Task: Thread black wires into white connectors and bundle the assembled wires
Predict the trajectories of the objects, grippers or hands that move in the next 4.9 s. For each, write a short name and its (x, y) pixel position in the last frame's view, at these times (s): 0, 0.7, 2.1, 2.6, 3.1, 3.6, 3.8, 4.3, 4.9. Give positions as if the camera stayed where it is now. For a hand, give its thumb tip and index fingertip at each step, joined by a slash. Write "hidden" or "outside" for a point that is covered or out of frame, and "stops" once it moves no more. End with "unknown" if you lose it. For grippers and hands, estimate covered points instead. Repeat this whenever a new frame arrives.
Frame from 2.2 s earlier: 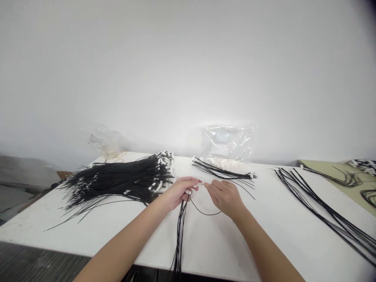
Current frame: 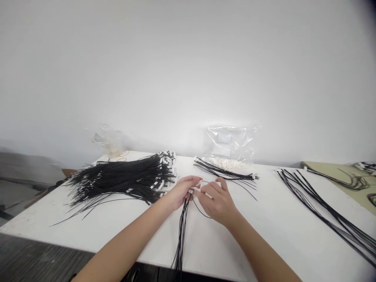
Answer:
left hand: (200, 179)/(202, 180) (198, 179)/(200, 179) (199, 178)/(199, 179) (200, 178)/(201, 175) (202, 179)/(202, 177) (202, 180)/(202, 178) (202, 181)/(203, 179) (205, 185)/(205, 184) (204, 187)/(205, 186)
right hand: (202, 193)/(198, 194) (197, 199)/(192, 203) (270, 163)/(260, 171) (212, 179)/(213, 195) (210, 181)/(212, 198) (209, 183)/(212, 200) (210, 182)/(213, 200) (209, 184)/(209, 197) (208, 185)/(210, 198)

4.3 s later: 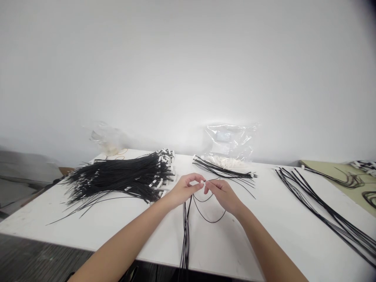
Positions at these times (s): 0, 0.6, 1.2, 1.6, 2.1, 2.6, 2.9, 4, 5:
small white connector: (202, 182) (202, 184) (199, 176) (193, 171) stops
left hand: (204, 183)/(204, 182) (203, 185)/(204, 184) (200, 178)/(201, 176) (195, 173)/(195, 170) (196, 174)/(197, 172) (197, 175)/(198, 173) (198, 175)/(199, 174) (197, 174)/(198, 172) (197, 173)/(197, 171)
right hand: (208, 182)/(208, 195) (207, 183)/(209, 196) (208, 183)/(206, 179) (197, 199)/(196, 203) (198, 193)/(195, 196) (198, 194)/(197, 200) (197, 195)/(196, 200) (198, 197)/(191, 199) (215, 177)/(210, 180)

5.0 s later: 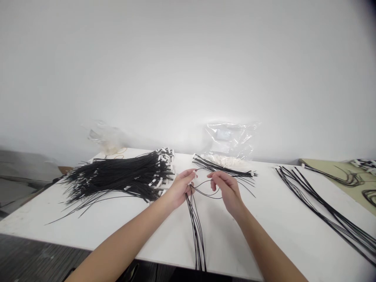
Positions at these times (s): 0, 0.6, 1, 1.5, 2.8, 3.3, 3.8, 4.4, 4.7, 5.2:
small white connector: (194, 172) (194, 172) (195, 172) (199, 173) (198, 177) (201, 182) (193, 172) stops
left hand: (196, 172)/(196, 170) (196, 173)/(196, 171) (195, 173)/(196, 170) (197, 174)/(200, 170) (198, 176)/(202, 176) (202, 181)/(204, 181) (193, 172)/(196, 172) (191, 171)/(193, 170) (191, 171)/(194, 171) (193, 172)/(196, 169)
right hand: (215, 175)/(210, 179) (257, 161)/(253, 160) (234, 166)/(233, 162) (217, 175)/(218, 177) (217, 180)/(215, 182) (211, 183)/(209, 185) (204, 188)/(200, 186) (196, 199)/(189, 201) (223, 172)/(222, 171) (253, 161)/(248, 160)

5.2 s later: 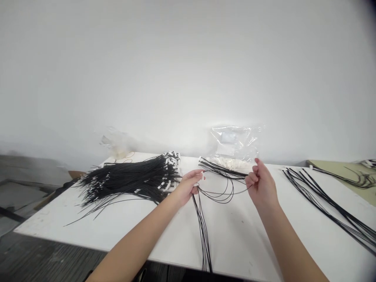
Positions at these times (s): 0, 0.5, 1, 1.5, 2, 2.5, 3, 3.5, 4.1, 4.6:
small white connector: (203, 173) (204, 175) (204, 176) (205, 176) (207, 179) (209, 182) (210, 184) (204, 174) stops
left hand: (203, 174)/(204, 171) (206, 177)/(205, 173) (206, 177)/(206, 173) (207, 178)/(206, 173) (209, 180)/(209, 177) (210, 185)/(212, 181) (211, 186)/(212, 182) (205, 176)/(206, 174) stops
right hand: (261, 163)/(256, 162) (221, 179)/(223, 184) (221, 179)/(222, 183) (221, 180)/(222, 184) (220, 181)/(219, 183) (218, 185)/(216, 187) (218, 185)/(216, 187) (211, 198)/(208, 201) (228, 177)/(225, 176) (276, 161)/(270, 159)

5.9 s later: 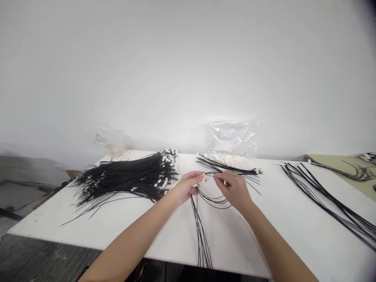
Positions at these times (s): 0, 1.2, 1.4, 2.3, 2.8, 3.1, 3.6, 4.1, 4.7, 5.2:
right hand: (218, 179)/(214, 179) (217, 183)/(213, 184) (217, 183)/(214, 185) (201, 200)/(200, 202) (252, 161)/(248, 162) (269, 159)/(263, 159) (219, 175)/(219, 176) (216, 178)/(217, 182) (216, 178)/(218, 183) (214, 181)/(214, 183)

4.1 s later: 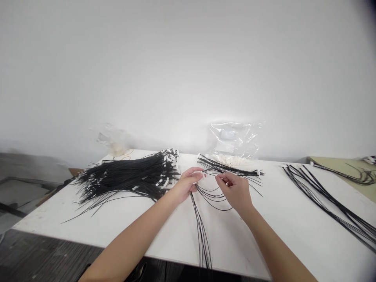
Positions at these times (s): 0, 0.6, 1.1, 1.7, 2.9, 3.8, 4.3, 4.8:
small white connector: (203, 174) (204, 176) (205, 178) (205, 180) (197, 168) stops
left hand: (203, 174)/(203, 171) (205, 177)/(205, 174) (207, 181)/(207, 177) (206, 182)/(206, 179) (196, 168)/(196, 166) stops
right hand: (217, 178)/(218, 182) (218, 178)/(219, 183) (215, 181)/(215, 183) (215, 183)/(216, 185) (198, 198)/(199, 199) (200, 198)/(201, 206) (197, 197)/(199, 204) (198, 194)/(195, 200)

